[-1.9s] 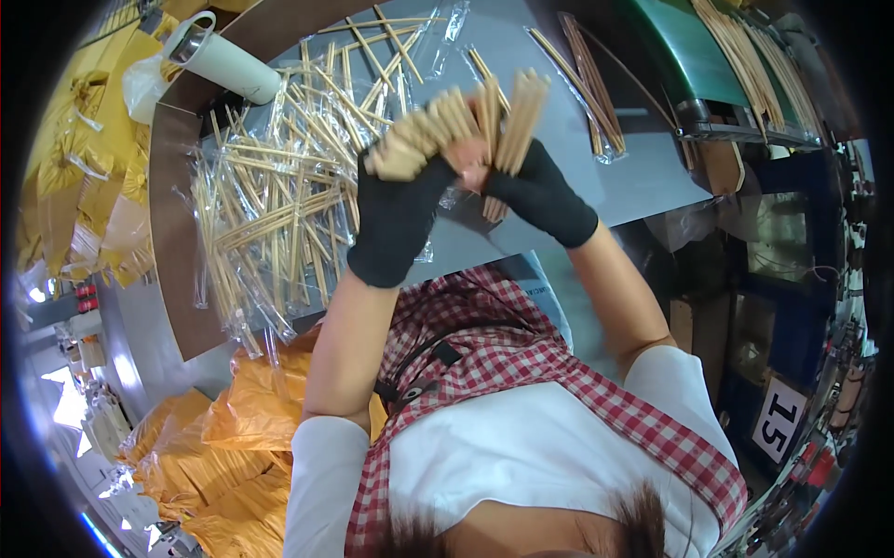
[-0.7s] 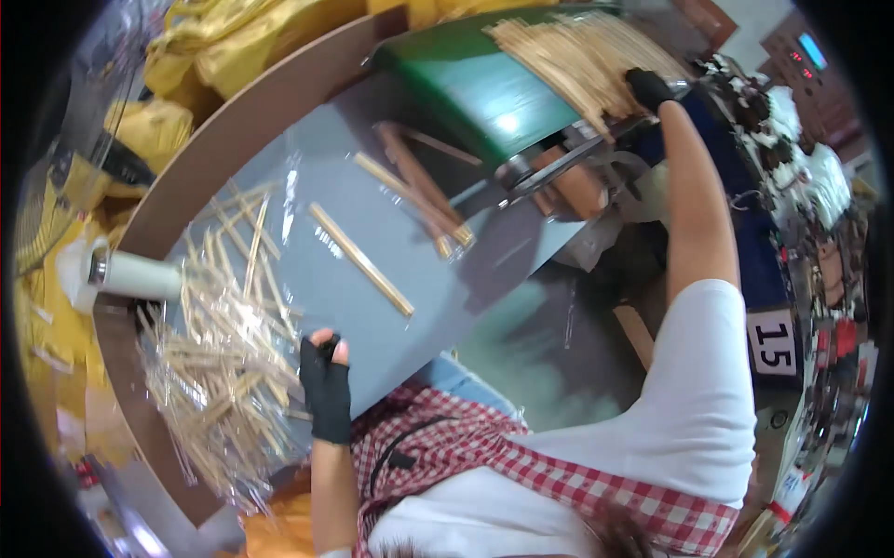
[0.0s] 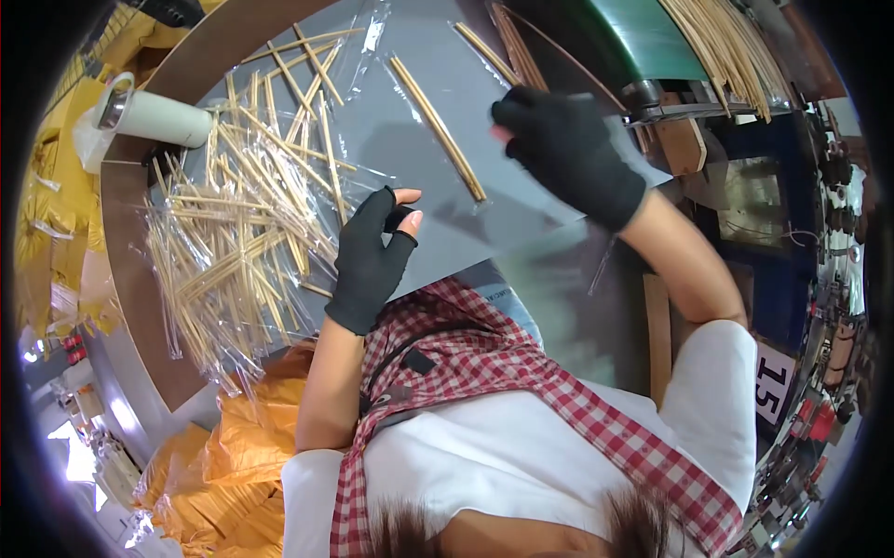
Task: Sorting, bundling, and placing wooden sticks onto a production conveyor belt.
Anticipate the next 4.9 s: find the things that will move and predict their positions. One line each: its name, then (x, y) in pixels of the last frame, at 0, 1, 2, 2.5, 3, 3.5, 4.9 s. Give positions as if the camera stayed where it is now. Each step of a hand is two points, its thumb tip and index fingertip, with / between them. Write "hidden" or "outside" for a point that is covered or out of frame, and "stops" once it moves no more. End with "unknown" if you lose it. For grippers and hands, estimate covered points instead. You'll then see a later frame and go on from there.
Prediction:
wrapped pair of chopsticks: (437, 128) (363, 166) (416, 167) stops
wrapped pair of chopsticks: (486, 56) (486, 56) (486, 56) (445, 130) (407, 155) (402, 161) (422, 203)
wrapped pair of chopsticks: hidden hidden hidden (513, 134) (513, 134) (513, 134) (456, 158)
left hand: (417, 217)/(412, 196) (328, 145)/(346, 136) (440, 208)/(410, 157) (428, 145)/(427, 127) (356, 94)/(379, 91) (338, 97)/(365, 90) (431, 163)/(435, 146)
right hand: (517, 129)/(517, 115) (468, 204)/(455, 237) (524, 156)/(537, 138) (502, 206)/(517, 207) (516, 196)/(484, 212) (501, 221)/(480, 210) (470, 244)/(469, 231)

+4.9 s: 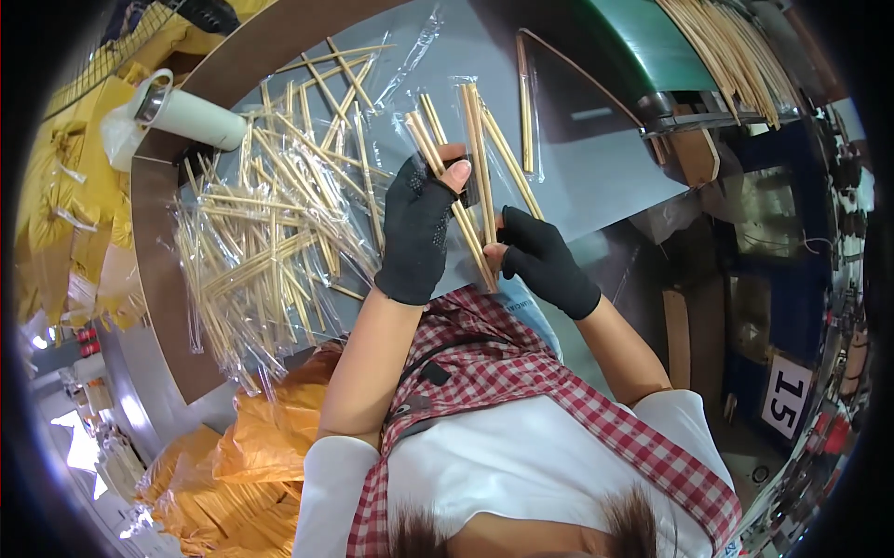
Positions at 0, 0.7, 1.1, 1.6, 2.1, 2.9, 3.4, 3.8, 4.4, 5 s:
wrapped pair of chopsticks: (450, 198) (405, 231) (381, 252) (377, 267) (145, 312) hidden hidden hidden hidden hidden
wrapped pair of chopsticks: (479, 165) (412, 212) (390, 255) (379, 271) (145, 313) hidden hidden hidden hidden hidden
wrapped pair of chopsticks: (511, 160) (440, 171) (431, 203) (407, 211) (614, 232) (375, 264) hidden hidden hidden hidden
wrapped pair of chopsticks: (527, 109) (527, 109) (527, 109) (527, 109) (527, 109) (527, 109) (527, 109) (527, 109) (431, 185) (377, 205)
small handful of bare sticks: hidden hidden hidden hidden hidden hidden hidden hidden (479, 178) (521, 242)
left hand: (456, 167)/(460, 153) (385, 178)/(401, 165) (345, 170)/(358, 164) (351, 174)/(359, 176) (149, 299)/(133, 285) (385, 273)/(402, 295) (245, 226)/(218, 206) (274, 222)/(255, 195) (343, 147)/(367, 141) (224, 202)/(248, 191)
right hand: (493, 249)/(492, 237) (488, 235)/(499, 219) (478, 227)/(450, 248) (465, 245)/(440, 268) (633, 276)/(628, 273) (446, 270)/(433, 276) (540, 112)/(540, 97) (545, 75)/(543, 72) (445, 203)/(447, 201) (520, 115)/(452, 156)

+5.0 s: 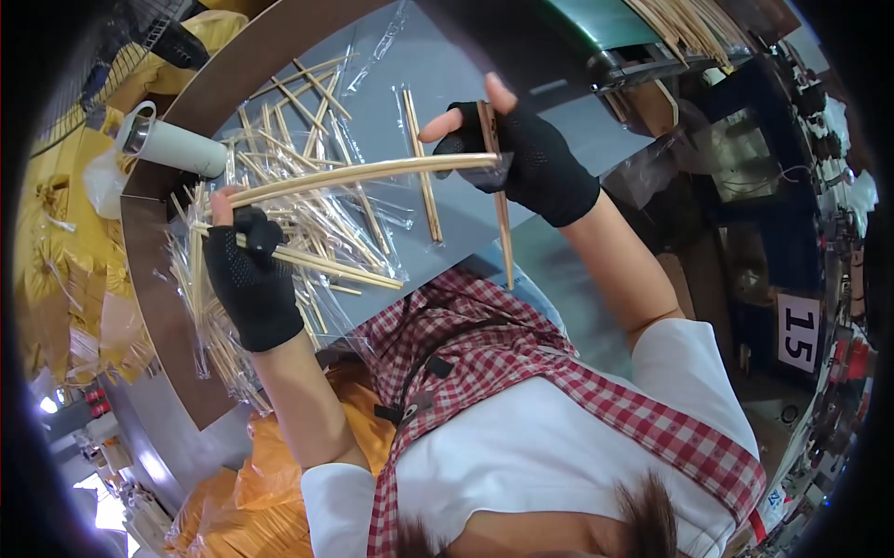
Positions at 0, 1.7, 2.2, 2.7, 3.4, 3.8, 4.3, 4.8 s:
wrapped pair of chopsticks: (363, 172) (246, 278) hidden hidden hidden hidden hidden hidden
small handful of bare sticks: (500, 195) (549, 219) (572, 93) (547, 77) (489, 193) (447, 240) (452, 213) (443, 212)
left hand: (220, 200)/(242, 189) (170, 242)/(165, 230) (257, 214)/(220, 193) (342, 322)/(323, 308) (389, 267)/(380, 245) (345, 221)/(353, 215) (336, 222)/(343, 213) (277, 228)/(289, 243)
right hand: (478, 82)/(424, 130) (590, 120)/(572, 123) (497, 82)/(498, 50) (495, 55)/(493, 46) (462, 196)/(460, 186) (417, 246)/(430, 251) (435, 248)/(434, 236) (411, 236)/(416, 238)

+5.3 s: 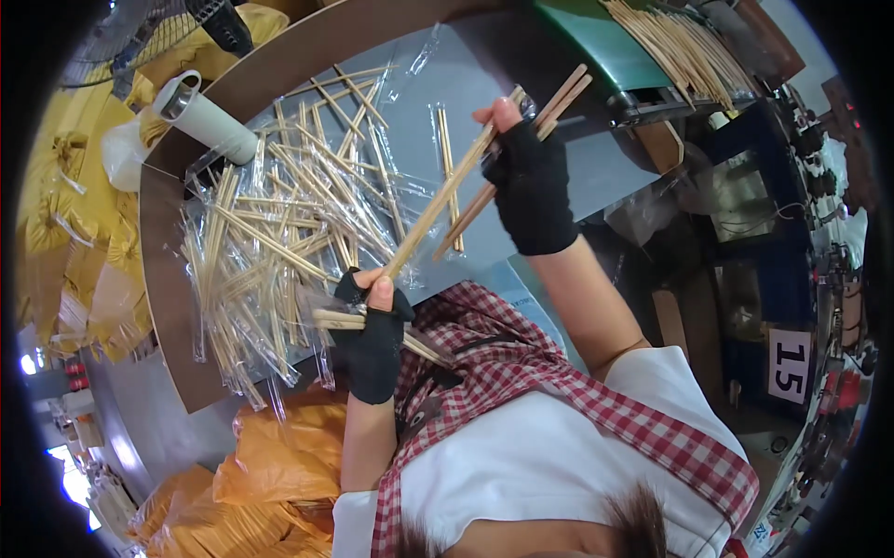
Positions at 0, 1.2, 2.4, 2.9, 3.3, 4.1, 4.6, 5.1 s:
small handful of bare sticks: (514, 160) (513, 14) (400, 261) (313, 110) outside (596, 15) (604, 13) hidden
left hand: (383, 278)/(387, 276) (298, 289)/(316, 283) (312, 251)/(343, 272) (373, 241)/(408, 272) (403, 238)/(420, 262) (251, 329)/(269, 348) (178, 330)/(171, 318) (206, 302)/(198, 291)
right hand: (505, 102)/(483, 121) outside (400, 310)/(403, 310) (309, 154)/(308, 152) outside (597, 33)/(602, 22) (581, 29)/(582, 11) (373, 66)/(381, 46)

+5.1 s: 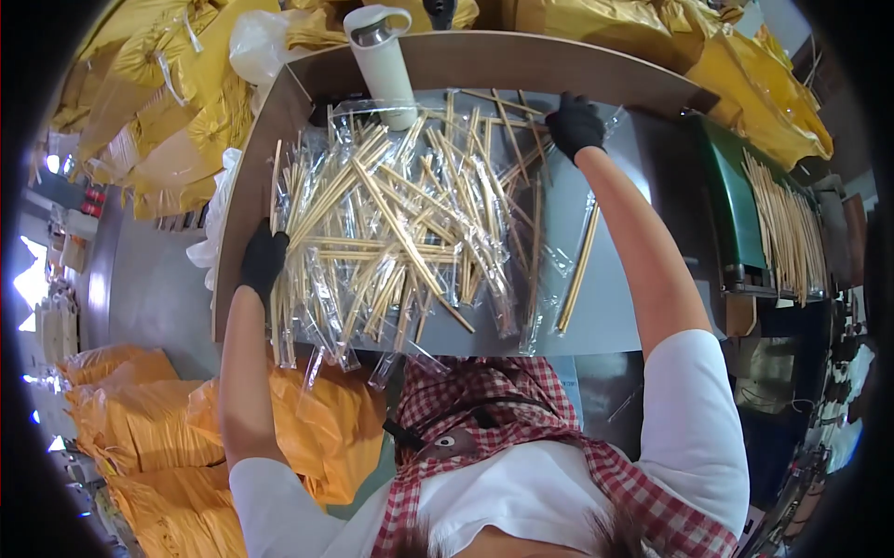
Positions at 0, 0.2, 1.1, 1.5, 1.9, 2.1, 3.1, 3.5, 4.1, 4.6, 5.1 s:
large bunch of plastic-wrapped sticks: (398, 230) (399, 229) (426, 271) (428, 287) (428, 290) (427, 288) (435, 275) (432, 288) (435, 297) (775, 211) (837, 154)
left hand: (280, 233)/(275, 217) (286, 231)/(279, 220) (437, 220)/(417, 185) (432, 202)/(416, 202) (428, 205)/(367, 205) (423, 207)/(365, 205) (428, 197)/(400, 189) (424, 236)/(411, 209) (425, 269)/(429, 270) (816, 295)/(773, 194) unknown
right hand: (554, 114)/(568, 99) (588, 117)/(617, 111) (407, 244)/(432, 213) (413, 272)/(435, 214) (481, 240)/(491, 210) (578, 265)/(577, 236) (528, 210)/(543, 210) (421, 297)/(449, 237) (435, 290)/(428, 256) unknown

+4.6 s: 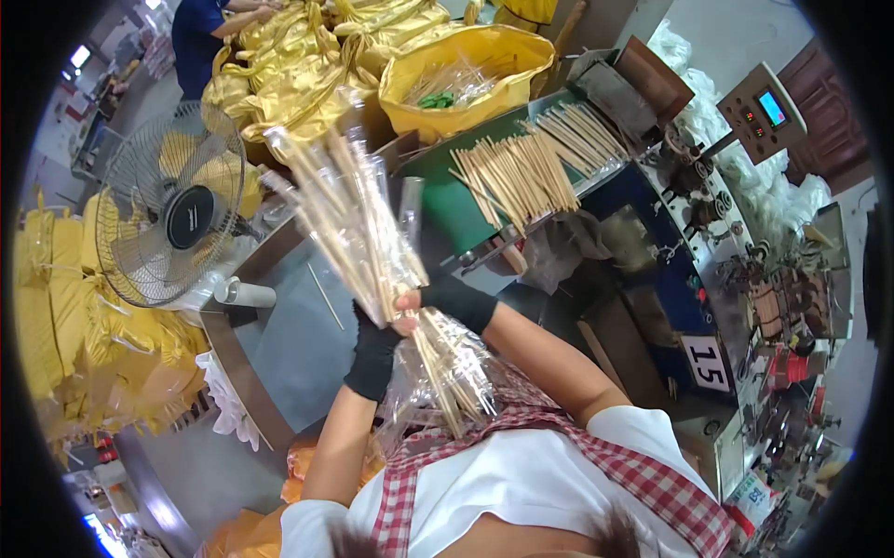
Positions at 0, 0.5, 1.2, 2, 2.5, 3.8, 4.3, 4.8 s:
large bunch of plastic-wrapped sticks: (391, 286) (452, 168) (467, 84) stops
wrapped pair of chopsticks: (390, 303) (390, 303) (390, 303) (390, 303) (390, 303) (390, 303) (329, 311) (424, 312)
single wooden stick: (326, 296) (326, 296) (326, 296) (326, 296) (326, 296) (326, 296) (359, 299) (408, 304)
single stick in clear wrapper: hidden hidden hidden (412, 247) (412, 247) (412, 247) (384, 250) (406, 117)
left hand: (413, 320)/(386, 280) (480, 140)/(476, 134) (458, 35)/(435, 40) (455, 98)/(448, 103) (393, 380)/(395, 384) (379, 318)/(371, 332) (344, 311)/(334, 318) (406, 303)/(425, 292)
right hand: (404, 305)/(379, 276) (469, 127)/(444, 131) (501, 64)/(480, 75) (491, 70)/(485, 60) (471, 85)/(472, 81) (438, 245)/(439, 247) (405, 263)/(410, 263) (421, 130)/(425, 135)

